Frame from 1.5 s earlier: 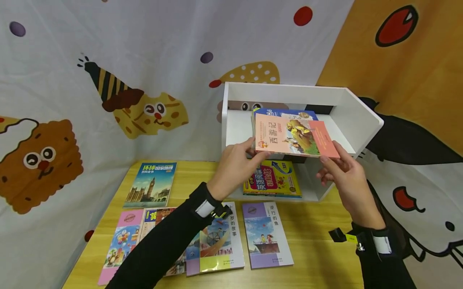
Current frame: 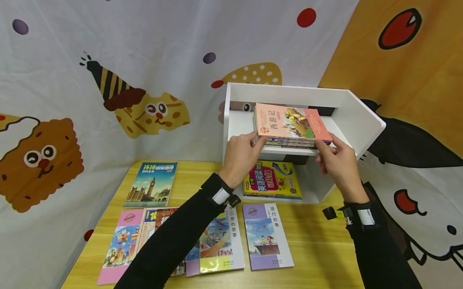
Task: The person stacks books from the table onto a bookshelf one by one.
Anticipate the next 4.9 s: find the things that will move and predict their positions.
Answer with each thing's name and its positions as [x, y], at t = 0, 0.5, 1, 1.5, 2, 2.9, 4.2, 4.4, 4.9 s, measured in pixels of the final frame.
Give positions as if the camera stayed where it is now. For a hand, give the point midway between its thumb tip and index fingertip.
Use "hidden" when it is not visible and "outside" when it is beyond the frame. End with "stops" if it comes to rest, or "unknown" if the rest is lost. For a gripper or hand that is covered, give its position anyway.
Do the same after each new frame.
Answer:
teal geography book with Big Ben cover: [152, 185] [152, 185] [152, 185] [152, 185] [155, 184] [163, 170] [231, 180] [233, 182] [245, 193]
left hand: [266, 135] [260, 155] [225, 179] [167, 168] [150, 188] [156, 162] [225, 176] [227, 178] [224, 172]
right hand: [326, 135] [325, 154] [274, 207] [273, 216] [274, 217] [270, 214] [251, 202] [262, 203] [277, 201]

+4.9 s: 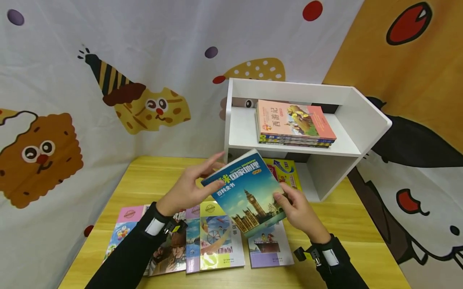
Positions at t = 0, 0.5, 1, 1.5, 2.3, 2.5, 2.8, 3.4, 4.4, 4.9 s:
teal geography book with Big Ben cover: [247, 193] [246, 194] [257, 181] [262, 187] [280, 189] [280, 190] [277, 193] [275, 183] [271, 174] [271, 174]
left hand: [225, 170] [230, 176] [225, 168] [232, 177] [255, 184] [257, 185] [259, 193] [257, 198] [250, 193] [251, 188]
right hand: [278, 199] [279, 191] [300, 189] [301, 195] [317, 189] [314, 191] [309, 194] [301, 195] [297, 187] [302, 186]

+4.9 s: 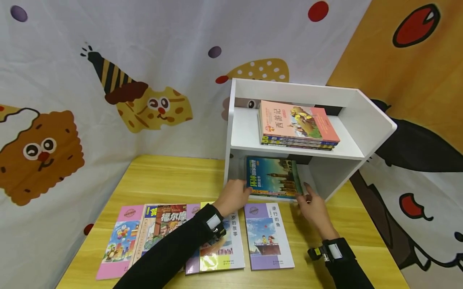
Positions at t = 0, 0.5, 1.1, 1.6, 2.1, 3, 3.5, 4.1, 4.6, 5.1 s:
teal geography book with Big Ben cover: [273, 176] [282, 180] stops
yellow and white book with Ferris wheel cover: [225, 238] [225, 238] [225, 238] [225, 238] [226, 233] [241, 216] [252, 216] [251, 205] [254, 186] [275, 184]
left hand: [252, 189] [245, 204] [210, 201] [208, 207] [216, 202] [228, 184] [236, 187] [232, 180] [226, 175] [243, 176]
right hand: [304, 188] [286, 213] [253, 224] [236, 227] [237, 226] [253, 219] [267, 210] [280, 197] [288, 199] [311, 189]

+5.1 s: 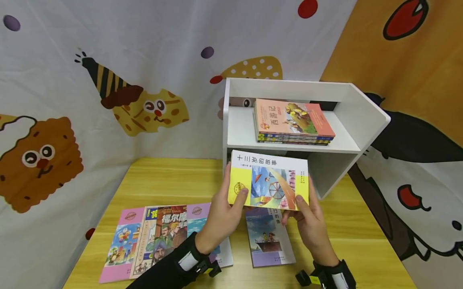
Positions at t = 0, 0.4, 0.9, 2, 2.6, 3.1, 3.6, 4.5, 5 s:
yellow and white book with Ferris wheel cover: [268, 181] [295, 146] [300, 136] [296, 121] stops
left hand: [240, 175] [263, 143] [274, 133] [267, 132] [265, 127] [265, 128] [262, 132] [241, 199] [240, 208]
right hand: [308, 185] [338, 148] [339, 132] [334, 131] [331, 129] [331, 128] [338, 133] [281, 213] [274, 215]

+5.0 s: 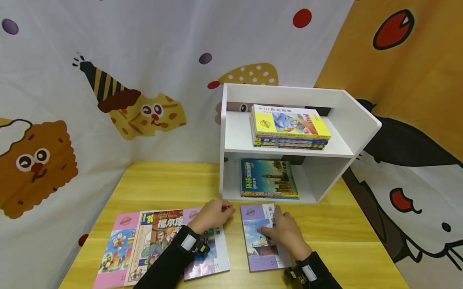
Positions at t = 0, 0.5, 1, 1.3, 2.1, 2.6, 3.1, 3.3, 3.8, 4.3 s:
purple and white book with children on a roof: [265, 237] [265, 237] [261, 230] [258, 218] [237, 198] [237, 194] [246, 202] [246, 202] [244, 192] [237, 181]
left hand: [237, 212] [240, 210] [237, 196] [237, 186] [235, 184] [229, 181] [230, 180] [230, 179] [221, 173] [210, 167]
right hand: [270, 218] [274, 220] [274, 208] [275, 199] [260, 191] [255, 195] [263, 192] [264, 191] [286, 184] [281, 187]

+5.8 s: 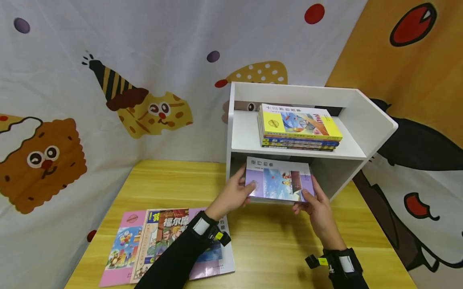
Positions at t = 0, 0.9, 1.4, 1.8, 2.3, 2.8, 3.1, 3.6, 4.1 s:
purple and white book with children on a roof: [279, 180] [276, 191] [276, 182] [275, 179] stops
left hand: [253, 173] [260, 200] [256, 196] [255, 194] [254, 199] [227, 205] [207, 211] [207, 219] [210, 214]
right hand: [311, 181] [300, 197] [298, 191] [297, 190] [302, 189] [284, 209] [275, 218] [264, 224] [264, 227]

